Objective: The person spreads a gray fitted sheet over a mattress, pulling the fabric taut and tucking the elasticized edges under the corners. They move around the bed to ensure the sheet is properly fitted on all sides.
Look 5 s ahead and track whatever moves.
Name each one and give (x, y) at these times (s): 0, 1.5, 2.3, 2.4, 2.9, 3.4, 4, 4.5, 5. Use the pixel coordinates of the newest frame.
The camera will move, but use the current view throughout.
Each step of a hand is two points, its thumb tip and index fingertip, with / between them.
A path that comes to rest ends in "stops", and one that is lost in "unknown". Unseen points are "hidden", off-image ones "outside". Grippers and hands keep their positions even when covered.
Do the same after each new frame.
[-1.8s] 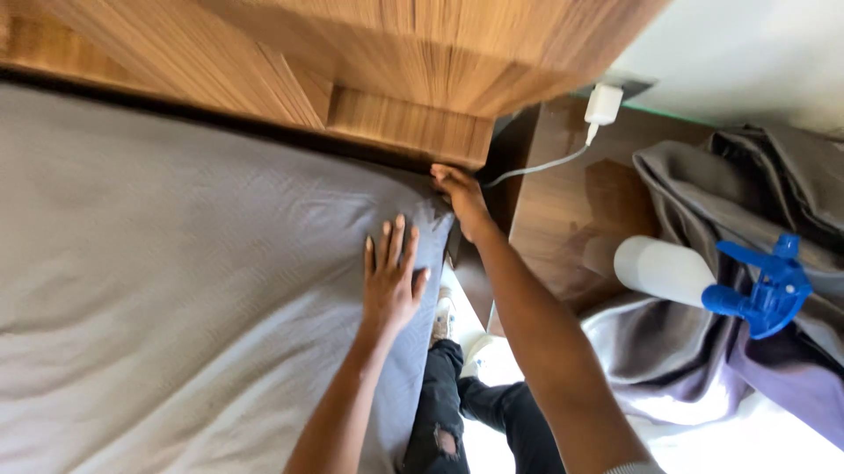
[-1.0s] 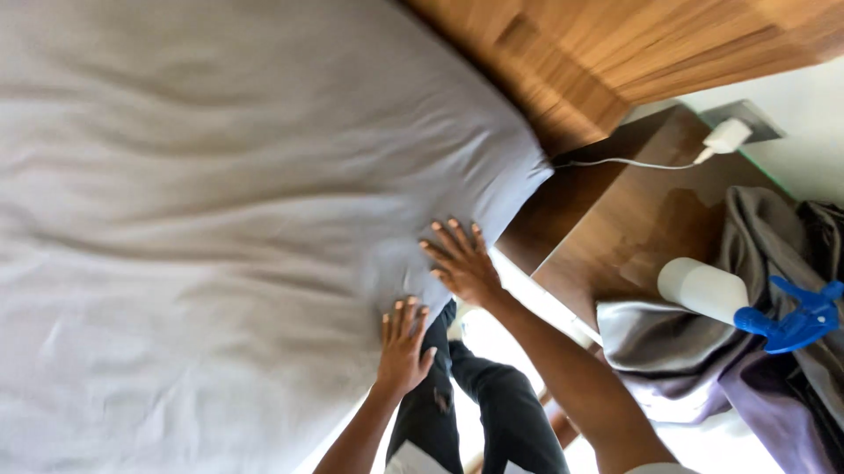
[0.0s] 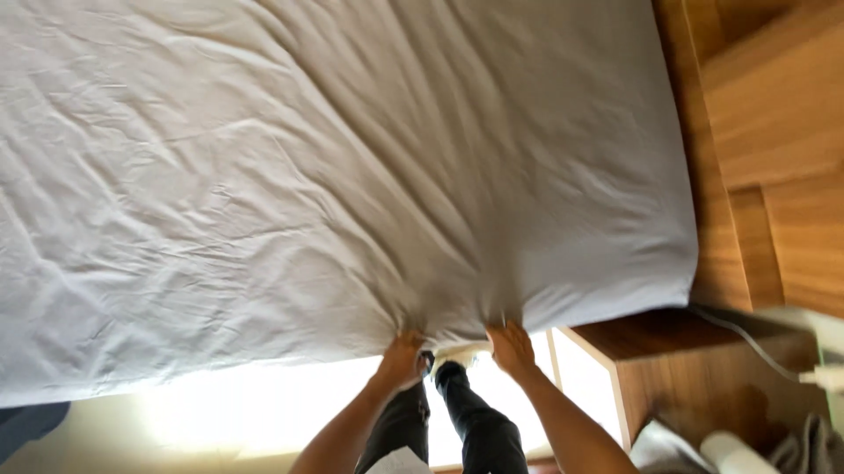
gray fitted sheet: (336, 171) (188, 257) (138, 248) (129, 252) (48, 265) outside (25, 266) (10, 277) (8, 301)
left hand: (426, 363)/(424, 340) (209, 402)/(196, 367) (120, 383)/(108, 361) (91, 377)/(75, 354) outside outside (21, 381)/(31, 372) (9, 378)/(16, 372) (3, 383)/(4, 384)
right hand: (498, 344)/(487, 328) (256, 376)/(242, 347) (171, 366)/(171, 336) (151, 343)/(157, 311) (71, 366)/(84, 333) outside outside outside outside

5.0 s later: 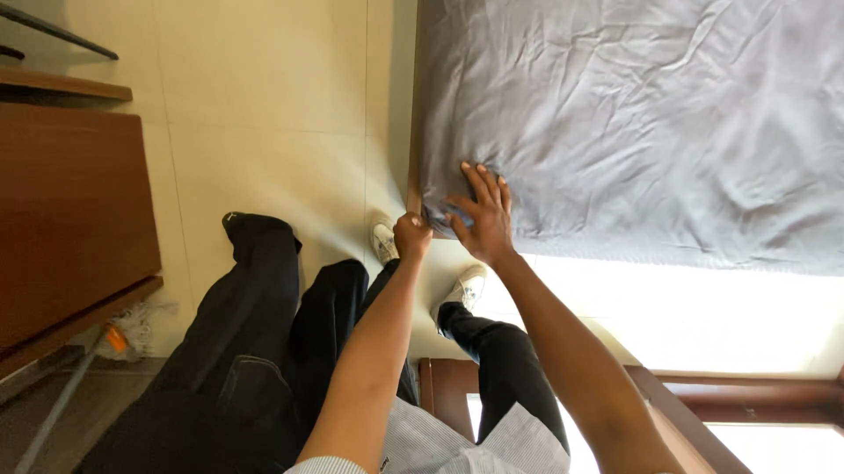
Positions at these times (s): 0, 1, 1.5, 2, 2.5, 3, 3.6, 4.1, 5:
gray fitted sheet: (633, 125) (677, 97) (787, 14) outside outside outside outside outside outside
left hand: (425, 227)/(424, 228) (446, 232)/(449, 209) (470, 196)/(469, 176) outside outside outside outside outside outside
right hand: (449, 223)/(447, 206) (480, 256)/(476, 226) (488, 226)/(499, 176) (505, 21)/outside outside outside outside outside outside

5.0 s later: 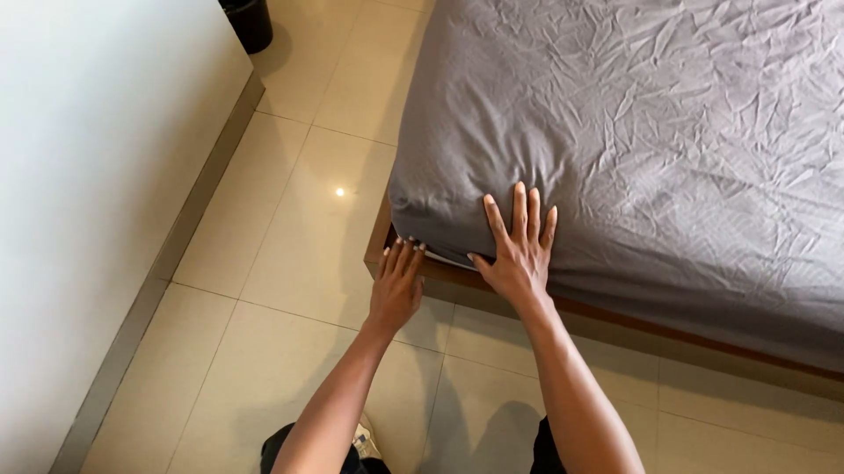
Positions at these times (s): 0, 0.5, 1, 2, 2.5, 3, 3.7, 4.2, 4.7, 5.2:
gray fitted sheet: (626, 158) (647, 186) (661, 194) (617, 215) (591, 215) (583, 210) (586, 211) (588, 222) (600, 222) (615, 232)
left hand: (421, 282)/(423, 249) (419, 277)/(419, 256) (421, 266)/(418, 261) (416, 263)/(409, 249) (420, 270)/(417, 259) (396, 266)/(403, 260) (394, 270)/(405, 264) (403, 274)/(408, 265) (416, 277)/(409, 264) (500, 314)/(511, 292)
right hand: (472, 258)/(488, 196) (466, 300)/(469, 278) (474, 301)/(468, 279) (459, 300)/(471, 291) (460, 292)/(457, 281) (454, 289)/(446, 286) (455, 297)/(452, 272) (452, 296)/(454, 266) (520, 322)/(525, 296) (550, 323)/(554, 297)

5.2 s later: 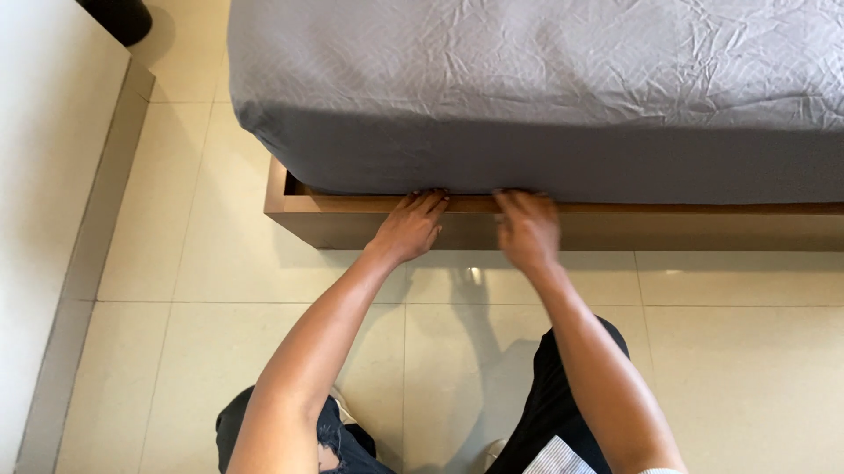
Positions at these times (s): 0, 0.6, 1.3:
left hand: (439, 226)/(446, 199) (454, 218)/(456, 200) (445, 200)/(457, 177)
right hand: (502, 225)/(498, 195) (544, 228)/(543, 199) (508, 211)/(509, 173)

